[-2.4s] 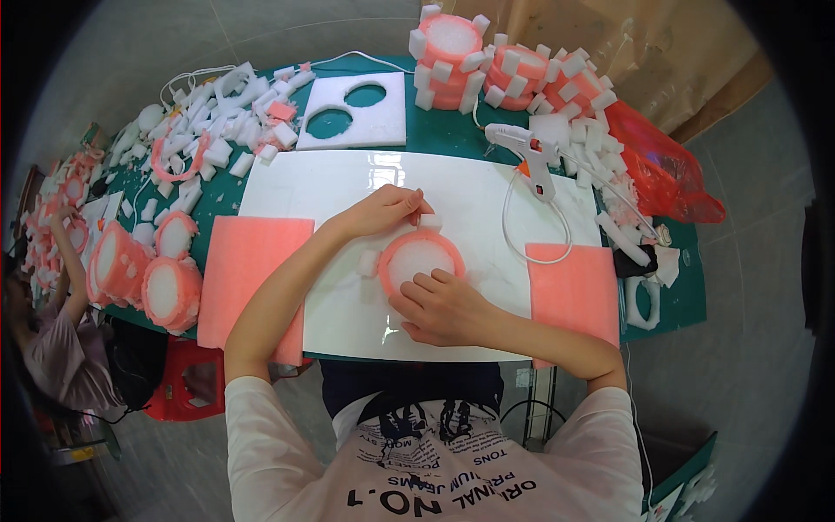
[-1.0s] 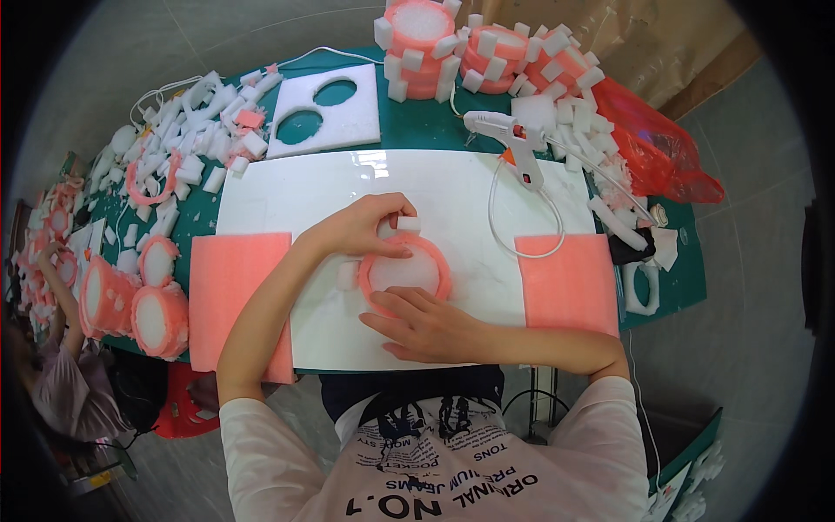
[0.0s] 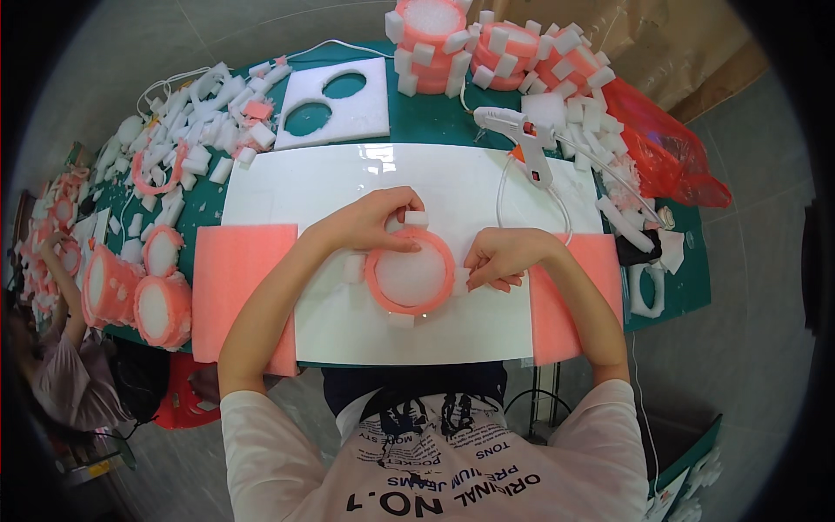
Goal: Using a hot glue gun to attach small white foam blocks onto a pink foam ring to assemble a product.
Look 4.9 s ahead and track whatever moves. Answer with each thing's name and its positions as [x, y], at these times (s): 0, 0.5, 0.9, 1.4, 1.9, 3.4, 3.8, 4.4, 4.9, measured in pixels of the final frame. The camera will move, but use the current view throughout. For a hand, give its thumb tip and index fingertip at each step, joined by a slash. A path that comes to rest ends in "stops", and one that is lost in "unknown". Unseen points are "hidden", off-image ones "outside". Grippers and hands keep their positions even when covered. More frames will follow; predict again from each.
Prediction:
right hand: [472, 289]/[492, 293] [471, 287]/[484, 292] [472, 291]/[479, 295] [469, 292]/[478, 295] [467, 292]/[480, 294] [469, 296]/[457, 312] [468, 294]/[456, 311] [468, 299]/[475, 308] [468, 295]/[475, 304]

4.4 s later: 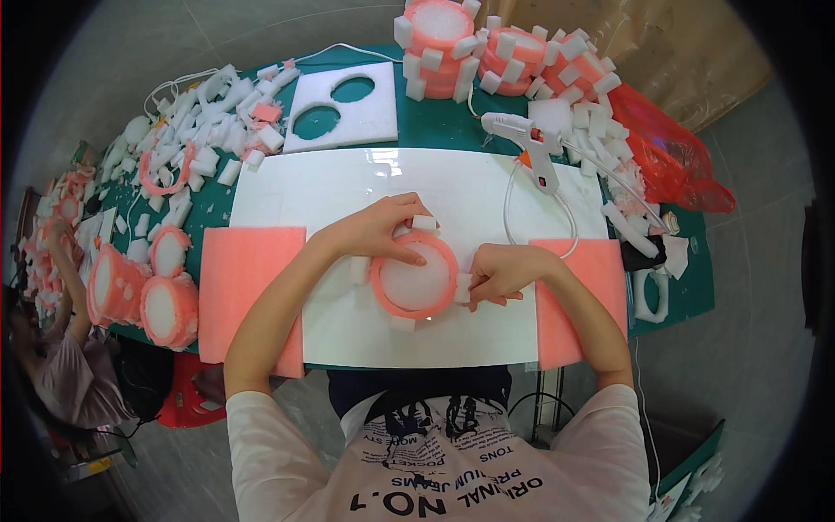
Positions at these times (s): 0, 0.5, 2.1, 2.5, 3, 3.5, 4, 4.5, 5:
right hand: [475, 303]/[482, 312] [475, 299]/[482, 308] [472, 297]/[451, 271] [472, 294]/[456, 274] [468, 302]/[455, 272] [466, 300]/[455, 274] [468, 301]/[452, 271] [465, 304]/[455, 272] [464, 305]/[439, 267]

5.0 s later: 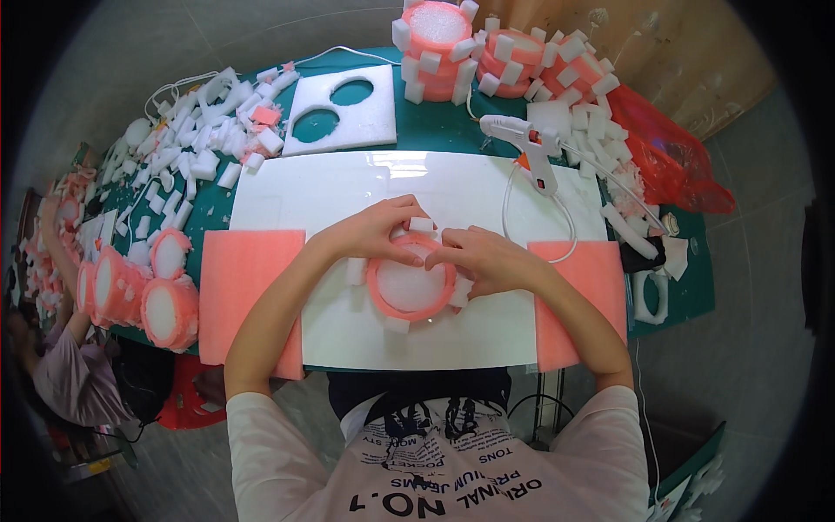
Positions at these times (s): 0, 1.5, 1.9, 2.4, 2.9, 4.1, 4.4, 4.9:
left hand: [417, 267]/[428, 229] [417, 265]/[432, 230] [418, 264]/[432, 232] [417, 266]/[430, 229] [415, 265]/[432, 231] [357, 282]/[410, 217] [330, 282]/[386, 208] [337, 294]/[389, 197]

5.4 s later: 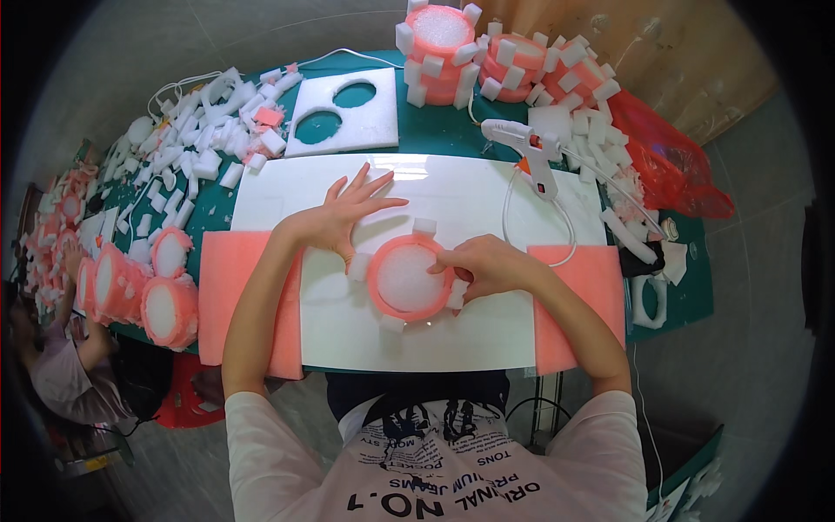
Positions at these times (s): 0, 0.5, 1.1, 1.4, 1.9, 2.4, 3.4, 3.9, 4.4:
pink foam ring with white base and blocks: [411, 278] [411, 278] [411, 278] [412, 278] [411, 278] [412, 267] [425, 221] stops
small white foam block: [457, 295] [457, 294] [458, 295] [458, 295] [458, 294] [455, 289] [453, 257] stops
left hand: [345, 292]/[401, 206] [349, 291]/[401, 210] [347, 290]/[401, 211] [348, 290]/[401, 211] [347, 289]/[400, 211] [356, 263]/[394, 196] [379, 260]/[386, 175] [381, 257]/[391, 176] [377, 258]/[393, 179]
right hand: [460, 311]/[437, 275] [460, 309]/[437, 275] [462, 309]/[438, 275] [460, 308]/[437, 274] [459, 307]/[437, 274] [456, 307]/[441, 266] [445, 276]/[451, 233] stops

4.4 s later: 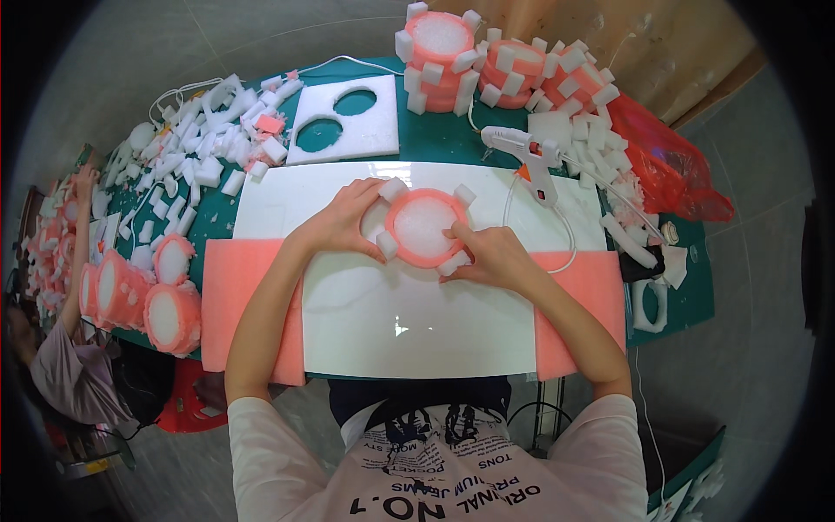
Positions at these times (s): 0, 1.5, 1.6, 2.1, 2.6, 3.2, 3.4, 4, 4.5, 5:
pink foam ring with white base and blocks: [427, 227] [427, 226] [426, 226] [426, 226] [426, 225] [427, 226] [427, 227] [429, 227] [425, 215] [406, 190]
small white foam block: [453, 264] [454, 265] [455, 264] [454, 259] [455, 261] [457, 264] [457, 265] [456, 264] [450, 258] [437, 236]
left hand: [379, 266]/[394, 187] [381, 265]/[393, 188] [381, 261]/[393, 189] [381, 262]/[394, 189] [381, 266]/[393, 188] [381, 261]/[393, 189] [382, 263]/[392, 189] [375, 197]/[378, 208] [385, 211]/[380, 206] [367, 192]/[369, 184]
right hand: [446, 283]/[449, 236] [450, 281]/[452, 235] [451, 283]/[451, 236] [450, 277]/[450, 235] [450, 278]/[451, 234] [457, 280]/[448, 232] [462, 282]/[453, 238] [480, 266]/[464, 242] [471, 241]/[466, 233] [474, 228]/[459, 214]

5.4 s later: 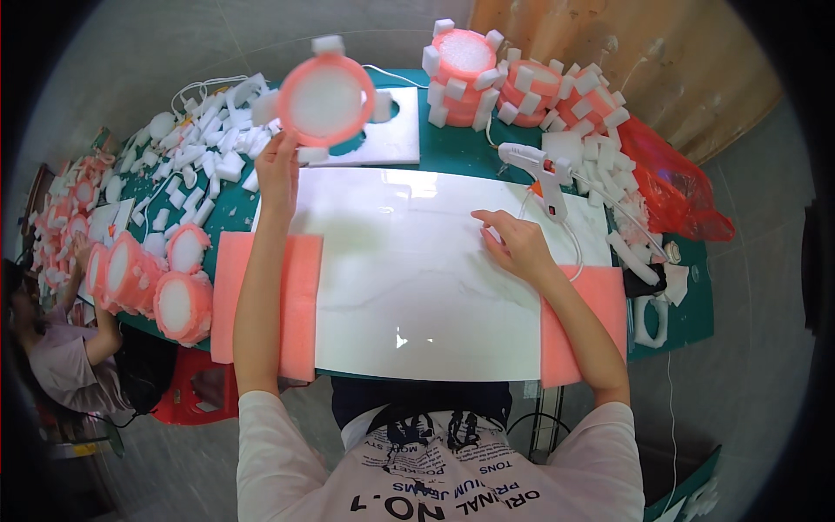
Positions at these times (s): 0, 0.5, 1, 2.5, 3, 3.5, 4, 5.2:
pink foam ring with white base and blocks: [326, 100] [168, 148] [166, 190] [164, 212] [164, 212] [164, 212] hidden hidden
left hand: [287, 134]/[295, 127] [173, 170]/[181, 167] [174, 197]/[184, 193] [268, 147]/[268, 140] [329, 162]/[331, 156] [342, 162]/[346, 155] [219, 122]/[214, 109] [218, 111]/[218, 87]
right hand: [487, 236]/[477, 217] [482, 239]/[472, 223] [482, 239]/[472, 223] [478, 241]/[477, 238] [477, 242]/[473, 238] [477, 241]/[473, 237] [479, 243]/[473, 238] [492, 258]/[485, 249]

